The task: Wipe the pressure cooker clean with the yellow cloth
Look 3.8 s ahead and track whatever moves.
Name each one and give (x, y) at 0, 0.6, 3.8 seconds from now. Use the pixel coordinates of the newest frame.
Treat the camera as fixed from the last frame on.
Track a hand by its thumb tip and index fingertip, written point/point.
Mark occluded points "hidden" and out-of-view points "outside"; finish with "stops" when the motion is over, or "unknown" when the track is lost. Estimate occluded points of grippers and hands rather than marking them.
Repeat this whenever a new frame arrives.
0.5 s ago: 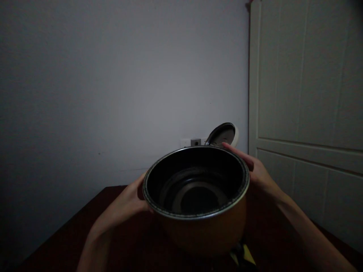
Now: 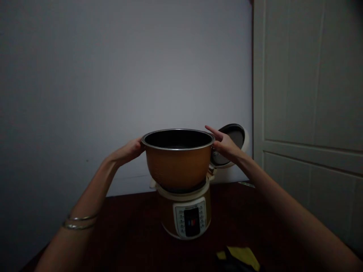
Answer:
orange inner pot with black lining: (179, 157) (181, 159) (180, 179)
left hand: (143, 143)/(161, 140) (161, 137)/(168, 137) (142, 162)/(147, 162)
right hand: (209, 143)/(204, 126) (205, 135)/(199, 132) (204, 158)/(195, 157)

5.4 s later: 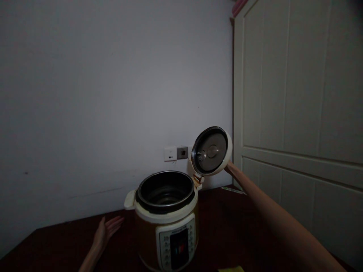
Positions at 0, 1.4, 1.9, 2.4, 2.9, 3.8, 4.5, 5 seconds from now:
white and brown hinged cooker lid: (212, 151) (166, 185) (167, 192) (167, 192) (170, 192) stops
left hand: (109, 218)/(119, 216) (106, 220)/(118, 218) (106, 220)/(119, 217) (100, 219)/(108, 214) (150, 164)/(150, 161) (179, 171)/(172, 172) stops
right hand: (211, 153)/(208, 152) (163, 167)/(161, 162) (160, 175)/(159, 168) (165, 171)/(167, 158) (211, 180)/(206, 178) (206, 186)/(200, 183) (210, 185)/(206, 182) (210, 185)/(206, 182)

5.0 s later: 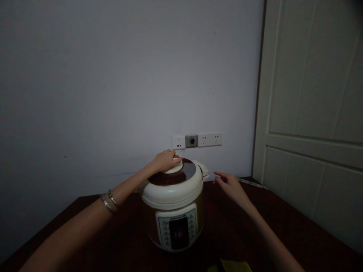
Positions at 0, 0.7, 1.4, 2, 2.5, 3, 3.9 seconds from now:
yellow cloth with black trim: (231, 267) (231, 267) (231, 267) outside outside hidden hidden
left hand: (182, 158)/(175, 159) (183, 157)/(173, 157) (182, 157)/(173, 157) (182, 158)/(173, 157) (184, 157)/(172, 148) (148, 153)/(144, 157) (146, 170)/(147, 185)
right hand: (216, 177)/(213, 173) (218, 177)/(214, 174) (225, 240)/(225, 242) outside outside (215, 168)/(215, 172) (195, 165)/(196, 172)

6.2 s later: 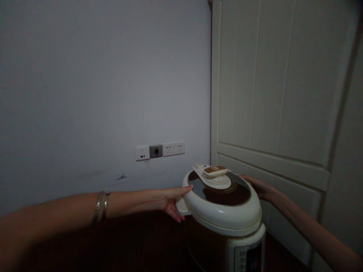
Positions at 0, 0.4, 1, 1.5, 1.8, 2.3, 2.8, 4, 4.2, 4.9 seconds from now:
left hand: (190, 185)/(191, 206) (182, 189)/(184, 207) (118, 218)/(118, 217) outside/(83, 256) outside/(82, 260) stops

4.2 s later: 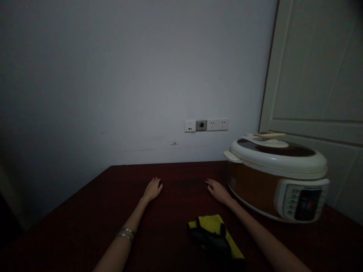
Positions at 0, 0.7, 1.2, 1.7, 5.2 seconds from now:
white and gold pressure cooker: (276, 178) (276, 178) (276, 178) (276, 178) (106, 176)
white and brown hinged cooker lid: (276, 153) (276, 153) (276, 153) (276, 153) (104, 161)
left hand: (162, 184)/(160, 180) (162, 184)/(160, 180) (161, 183)/(160, 180) (194, 157)/(196, 160) unknown
right hand: (209, 186)/(205, 182) (209, 186)/(205, 182) (209, 186)/(205, 182) (215, 166)/(204, 158) (147, 159)/(144, 162)

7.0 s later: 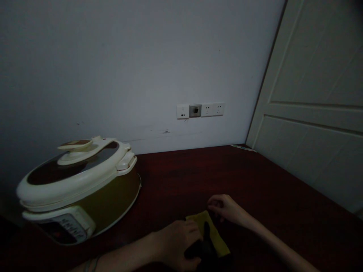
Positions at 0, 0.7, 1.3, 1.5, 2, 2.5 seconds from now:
yellow cloth with black trim: (208, 238) (202, 222) (193, 213) (195, 213) (194, 215) (188, 213)
left hand: (200, 267)/(205, 246) (185, 253)/(203, 247) (186, 223)/(182, 199) (177, 205)/(177, 200) (174, 207)/(176, 205) (176, 205)/(175, 203)
right hand: (208, 208)/(207, 209) (207, 200)/(202, 199) (202, 224)/(195, 202) (201, 203)/(196, 191) (181, 200)/(180, 199) (189, 208)/(182, 198)

